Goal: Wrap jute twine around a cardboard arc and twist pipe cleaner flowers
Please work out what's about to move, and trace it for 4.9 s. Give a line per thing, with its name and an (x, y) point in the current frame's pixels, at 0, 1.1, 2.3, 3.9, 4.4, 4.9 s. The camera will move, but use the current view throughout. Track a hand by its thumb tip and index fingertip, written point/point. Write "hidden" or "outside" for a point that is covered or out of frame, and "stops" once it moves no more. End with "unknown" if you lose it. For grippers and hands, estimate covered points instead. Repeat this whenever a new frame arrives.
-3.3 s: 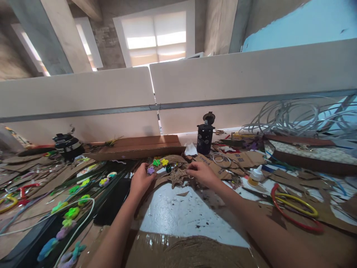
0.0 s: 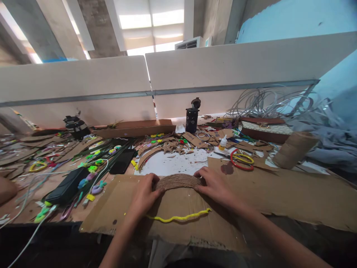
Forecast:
twine-wrapped cardboard arc: (180, 181) (181, 173) (181, 173) (184, 172) (187, 170) (196, 174)
yellow pipe cleaner: (177, 218) (177, 218) (177, 218) (177, 218) (177, 218) (173, 224)
left hand: (162, 187)/(159, 183) (167, 184)/(167, 183) (165, 186)/(166, 182) (171, 177)/(169, 179) (164, 171)/(162, 169) (143, 218)/(146, 212)
right hand: (198, 185)/(196, 181) (199, 176)/(201, 174) (199, 176)/(199, 174) (199, 172)/(198, 172) (204, 166)/(201, 165) (213, 168)/(211, 163)

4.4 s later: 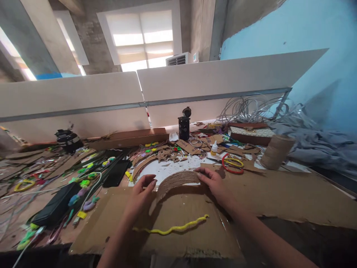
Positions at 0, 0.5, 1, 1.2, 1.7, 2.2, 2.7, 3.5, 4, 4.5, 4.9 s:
twine-wrapped cardboard arc: (180, 179) (190, 181) (183, 178) stops
yellow pipe cleaner: (172, 229) (170, 233) (181, 214) (186, 199) (186, 183) (182, 184) (182, 186) stops
left hand: (158, 180)/(156, 179) (137, 233)/(140, 226) (165, 216)/(166, 219) (177, 203)/(180, 203) (181, 187)/(183, 189) (177, 185)/(179, 186) (181, 188)/(183, 187) (179, 187)/(178, 189) (181, 188)/(183, 188) (177, 186)/(179, 189) (178, 185)/(177, 188)
right hand: (197, 173)/(195, 172) (206, 174)/(204, 169) (183, 225)/(178, 219) (187, 202)/(185, 206) (189, 184)/(185, 186) (187, 185)/(183, 186) (184, 186)/(180, 185) (182, 188)/(182, 193) stops

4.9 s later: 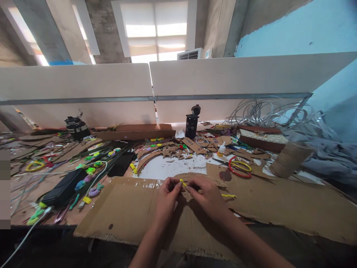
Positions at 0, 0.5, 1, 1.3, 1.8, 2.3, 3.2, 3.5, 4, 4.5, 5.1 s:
yellow pipe cleaner: (184, 185) (184, 184) (184, 184) (186, 186) (186, 183) (214, 188) (218, 187) (220, 188) (216, 189) (216, 187) (207, 183)
left hand: (184, 182)/(181, 184) (184, 183)/(183, 184) (185, 184)/(183, 188) (187, 187)/(185, 191) (185, 183)/(185, 188) (198, 194)/(200, 199) (235, 212)/(238, 221) (237, 215)/(242, 221) (238, 213)/(243, 217) (245, 209)/(243, 212) (246, 208)/(238, 210)
right hand: (188, 186)/(188, 191) (188, 187)/(189, 193) (188, 186)/(186, 189) (190, 186)/(188, 187) (191, 186)/(187, 187) (204, 195)/(199, 197) (243, 212)/(238, 214) (247, 215)/(241, 217) (246, 211)/(241, 212) (244, 207)/(242, 209) (243, 209)/(241, 212)

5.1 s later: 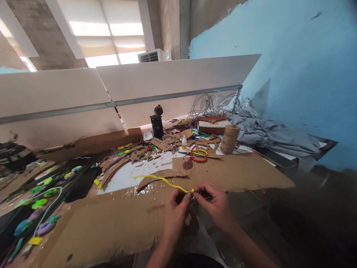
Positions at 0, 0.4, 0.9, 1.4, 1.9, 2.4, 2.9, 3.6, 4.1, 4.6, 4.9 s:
yellow pipe cleaner: (166, 180) (162, 176) (160, 175) (152, 178) (135, 146) (133, 148) (140, 147) (137, 148) (146, 148) (150, 161) (155, 146)
left hand: (193, 191)/(192, 195) (189, 191)/(189, 193) (187, 192)/(187, 194) (182, 190)/(178, 189) (153, 158)/(153, 162) (150, 158)/(150, 159) (150, 159)/(150, 164) (151, 159)/(152, 163) (151, 161)/(149, 167) (148, 160)/(147, 164) (148, 159)/(148, 162)
right hand: (195, 192)/(195, 195) (194, 194)/(193, 197) (189, 193)/(186, 194) (181, 186)/(180, 189) (154, 158)/(154, 161) (151, 156)/(151, 159) (151, 158)/(151, 160) (150, 157)/(149, 158) (153, 159)/(147, 159) (153, 157)/(152, 160) (153, 158)/(148, 157)

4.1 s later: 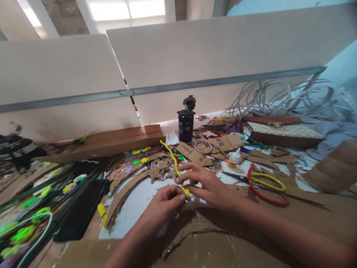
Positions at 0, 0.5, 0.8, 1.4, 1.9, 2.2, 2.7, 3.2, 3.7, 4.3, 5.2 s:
yellow pipe cleaner: (176, 164) (184, 190) (192, 163) (176, 158) (162, 157) (162, 167) (159, 170) (159, 170) (167, 167) (163, 161) (162, 158)
left hand: (189, 195)/(183, 201) (183, 190)/(179, 195) (183, 190)/(181, 192) (184, 187)/(181, 190) (186, 189)/(182, 194) (185, 188)/(179, 196) (186, 194)/(183, 198) (188, 196)/(184, 199) (187, 192)/(184, 195) (186, 189)/(183, 193) (187, 190)/(185, 192)
right hand: (189, 186)/(179, 187) (188, 183)/(187, 187) (189, 184)/(180, 181) (185, 183)/(184, 185) (185, 188)/(184, 192) (185, 190)/(185, 193) (184, 190)/(185, 194) (186, 191)/(186, 193) (185, 190)/(186, 193) (185, 188)/(187, 192) (188, 184)/(188, 188)

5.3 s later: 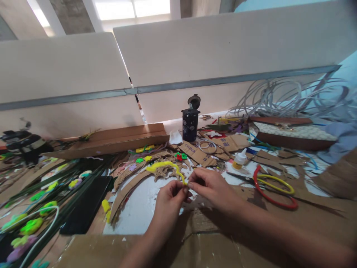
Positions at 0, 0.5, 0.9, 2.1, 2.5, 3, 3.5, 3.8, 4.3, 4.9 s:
yellow pipe cleaner: (168, 165) (181, 223) (199, 221) (186, 180) (186, 180) (185, 181) (187, 183) (186, 183) (225, 210) (228, 214)
left hand: (191, 189)/(189, 192) (190, 188)/(188, 192) (187, 182)/(183, 187) (189, 185)/(190, 187) (186, 183)/(187, 189) (187, 184)/(185, 187) (188, 184)/(187, 185) (187, 184)/(186, 187) stops
right hand: (192, 183)/(192, 187) (187, 187)/(184, 188) (188, 191)/(182, 194) (190, 184)/(189, 187) (189, 183)/(188, 180) (188, 184)/(189, 188) (188, 184)/(191, 189) (189, 184)/(189, 187) stops

